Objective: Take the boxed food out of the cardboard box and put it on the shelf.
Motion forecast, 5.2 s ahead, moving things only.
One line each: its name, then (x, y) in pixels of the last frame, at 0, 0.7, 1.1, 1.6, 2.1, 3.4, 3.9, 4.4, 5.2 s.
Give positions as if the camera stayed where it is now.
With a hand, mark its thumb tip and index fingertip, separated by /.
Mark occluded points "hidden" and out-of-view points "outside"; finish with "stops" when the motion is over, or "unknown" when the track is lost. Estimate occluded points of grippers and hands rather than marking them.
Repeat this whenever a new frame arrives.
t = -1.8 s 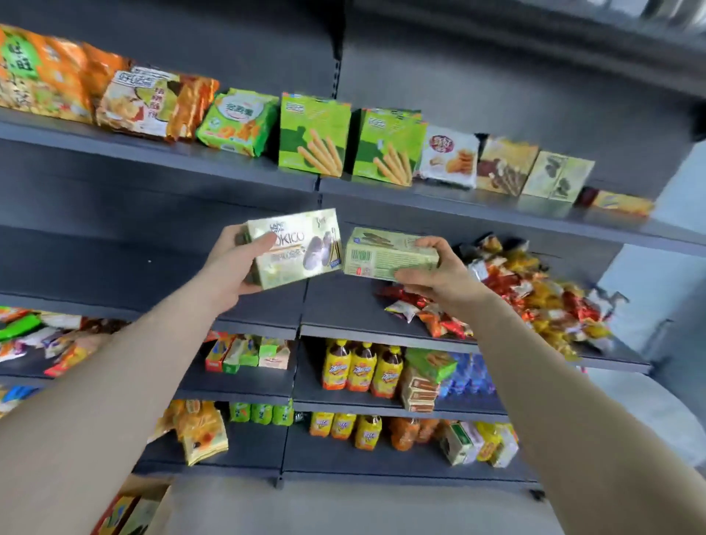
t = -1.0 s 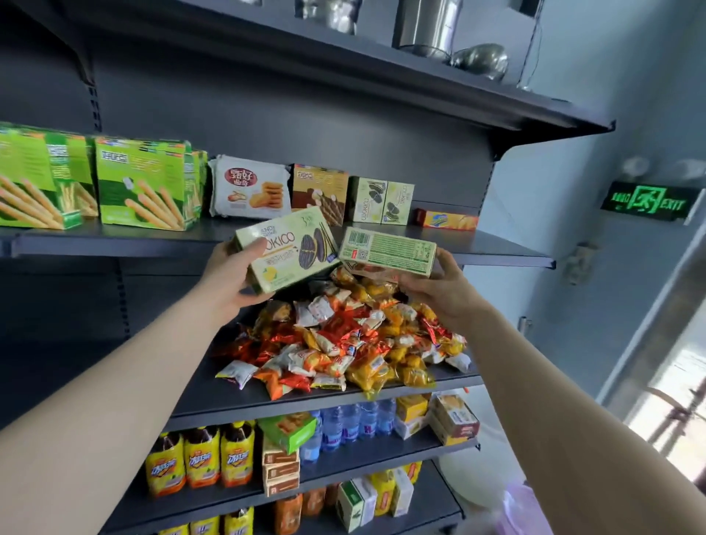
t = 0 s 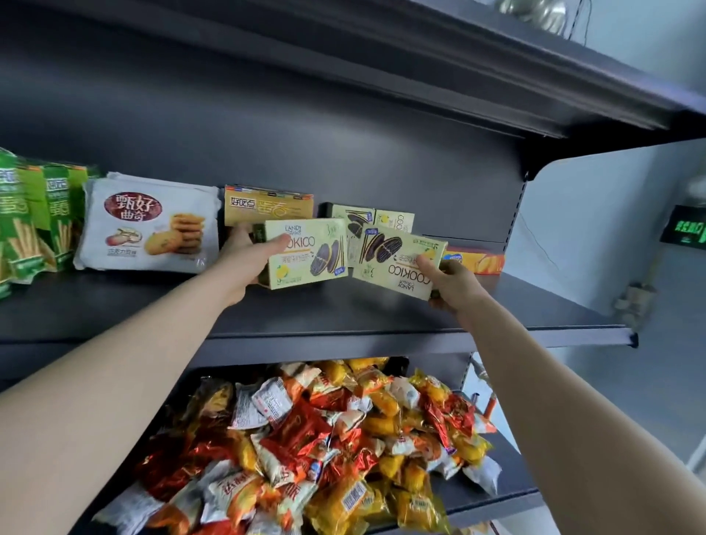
pale green Cookico box: (303, 253) (477, 272) (480, 259) stops
pale green Cookico box: (398, 261) (555, 274) (550, 265) (541, 250) stops
pale green Cookico box: (352, 225) (352, 225) (352, 225) (354, 235) (374, 237) (380, 239) (397, 240) stops
pale green Cookico box: (394, 223) (394, 223) (394, 223) (394, 223) (394, 223) (394, 223) (411, 244) (415, 197) (382, 218)
left hand: (289, 237)/(271, 229) (438, 263)/(420, 250) (414, 269)/(409, 241) (335, 263)/(336, 251) (350, 261)/(339, 240) (333, 244)/(325, 217) (350, 256)/(362, 234) (366, 225)/(357, 210) (368, 211)/(359, 200)
right hand: (417, 256)/(423, 268) (520, 275)/(539, 279) (517, 259)/(520, 232) (375, 224)/(364, 202) (370, 229)/(377, 211) (386, 229)/(377, 220) (423, 224)/(399, 206) (424, 183)/(441, 176) (404, 212)/(401, 200)

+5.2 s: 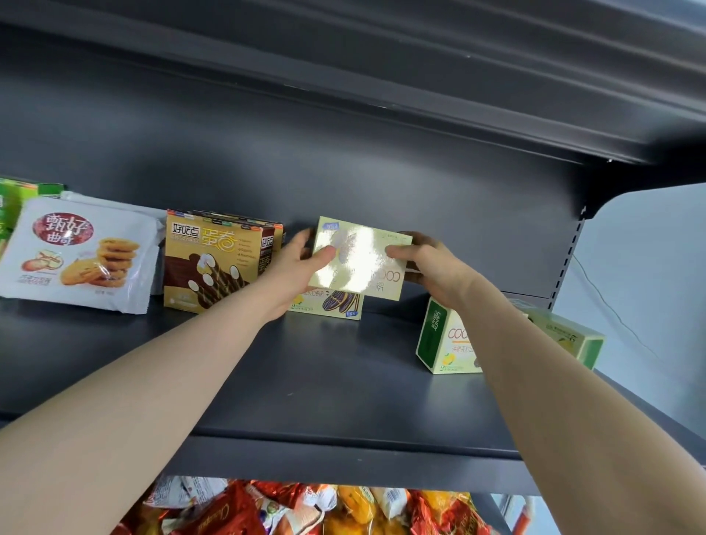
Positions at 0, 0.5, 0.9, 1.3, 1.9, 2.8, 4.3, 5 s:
pale green Cookico box: (455, 338) (455, 338) (455, 338) (455, 338) (455, 338) (455, 338) (441, 315) (458, 324)
pale green Cookico box: (569, 336) (569, 336) (569, 336) (569, 336) (569, 336) (569, 336) (579, 363) (527, 296)
pale green Cookico box: (360, 258) (355, 231) (365, 247) (355, 239) (346, 251) (326, 303) (340, 302) (340, 302)
left hand: (333, 249)/(329, 234) (342, 247)/(311, 226) (348, 270)/(343, 246) (334, 246)/(326, 205) (318, 242)/(310, 191) (299, 266)/(317, 258) (406, 293)/(407, 275) (459, 290)/(455, 280)
right hand: (386, 253)/(389, 236) (375, 243)/(375, 235) (406, 212)/(387, 231) (396, 244)/(399, 221) (366, 259)/(379, 229) (367, 293)/(369, 272) (515, 323)/(536, 319) (501, 280)/(499, 245)

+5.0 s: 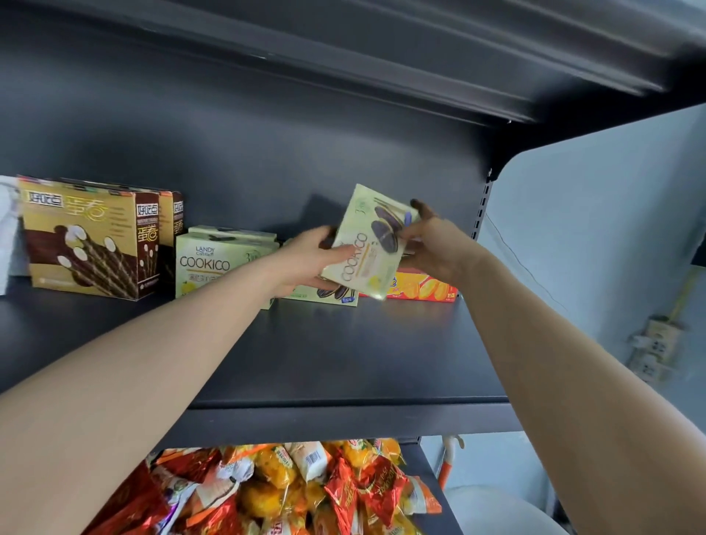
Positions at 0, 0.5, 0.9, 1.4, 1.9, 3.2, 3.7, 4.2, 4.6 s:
pale green Cookico box: (322, 290) (322, 290) (322, 290) (322, 290) (322, 290) hidden (299, 237) (297, 243) (290, 248)
pale green Cookico box: (370, 242) (345, 287) (336, 283) (325, 278) stops
pale green Cookico box: (232, 233) (232, 233) (232, 233) (232, 233) (232, 233) (232, 233) (274, 236) (278, 243) (277, 241)
left hand: (353, 251)/(354, 242) (328, 264)/(338, 243) (308, 279)/(307, 228) (257, 283)/(275, 234) (310, 276)/(284, 231) (301, 245)/(267, 237) (263, 282)/(269, 231) (259, 291)/(267, 234) (254, 294)/(262, 237)
right hand: (396, 239)/(398, 206) (371, 270)/(360, 243) (354, 278)/(345, 252) (347, 267)/(327, 246) (342, 230)/(331, 223) (305, 233)/(308, 244) (298, 266)/(306, 241) (310, 289)/(310, 239) (269, 278)/(284, 234)

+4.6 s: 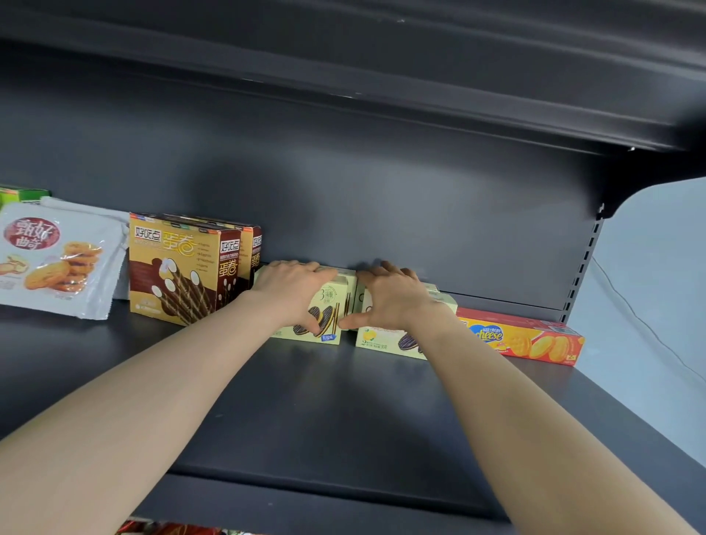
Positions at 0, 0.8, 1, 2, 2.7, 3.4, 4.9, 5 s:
left hand: (322, 335)/(334, 275) (316, 317)/(331, 266) (316, 326)/(318, 282) unknown
right hand: (339, 321)/(356, 271) (371, 330)/(379, 288) (362, 337)/(370, 289) unknown

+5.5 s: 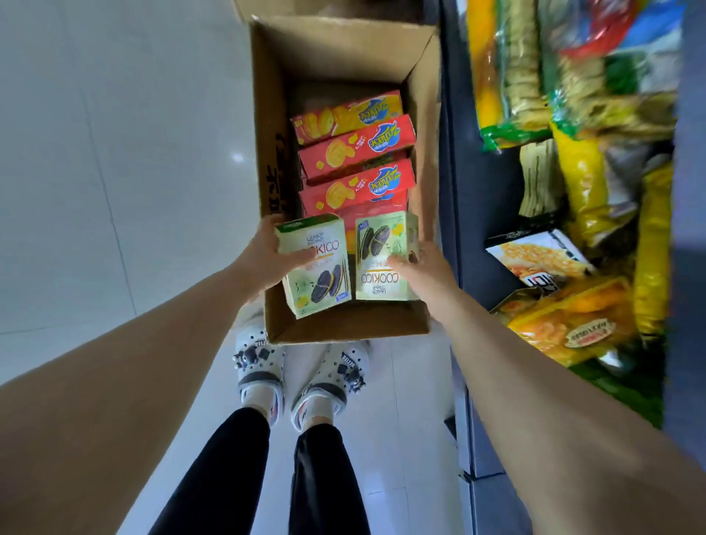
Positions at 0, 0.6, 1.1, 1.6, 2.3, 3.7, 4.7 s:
pale green Cookico box: (314, 265) (224, 278) hidden hidden hidden hidden hidden
pale green Cookico box: (385, 256) (507, 346) hidden hidden hidden hidden hidden
left hand: (314, 257)/(288, 222) (98, 276)/(27, 164) unknown
right hand: (382, 259)/(398, 245) (568, 426)/(573, 327) unknown

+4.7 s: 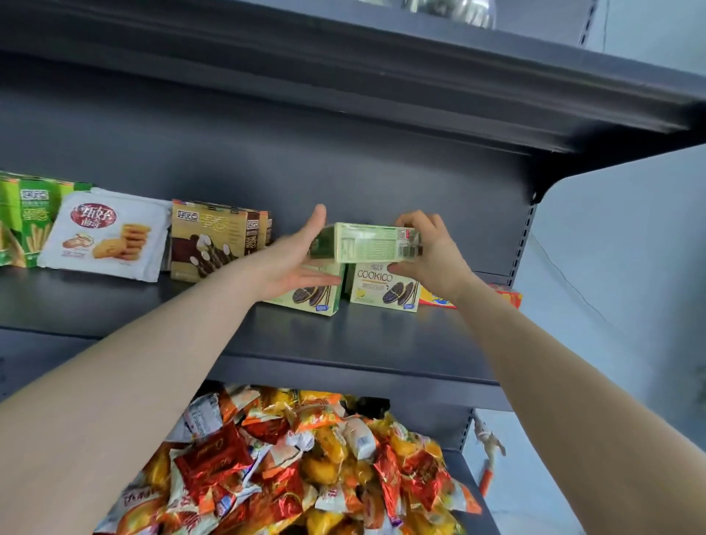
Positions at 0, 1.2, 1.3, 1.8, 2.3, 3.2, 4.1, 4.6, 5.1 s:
pale green Cookico box: (366, 244) (400, 256) (405, 272) (393, 293) (388, 294) hidden hidden hidden hidden
left hand: (337, 216)/(343, 239) (337, 268)/(341, 215) (317, 274)/(326, 240) (315, 270)/(319, 247) (276, 263)/(280, 240) outside unknown
right hand: (394, 274)/(397, 237) (414, 251)/(420, 243) (418, 267)/(426, 257) (413, 291)/(409, 270) (348, 261)/(345, 245) outside outside outside outside

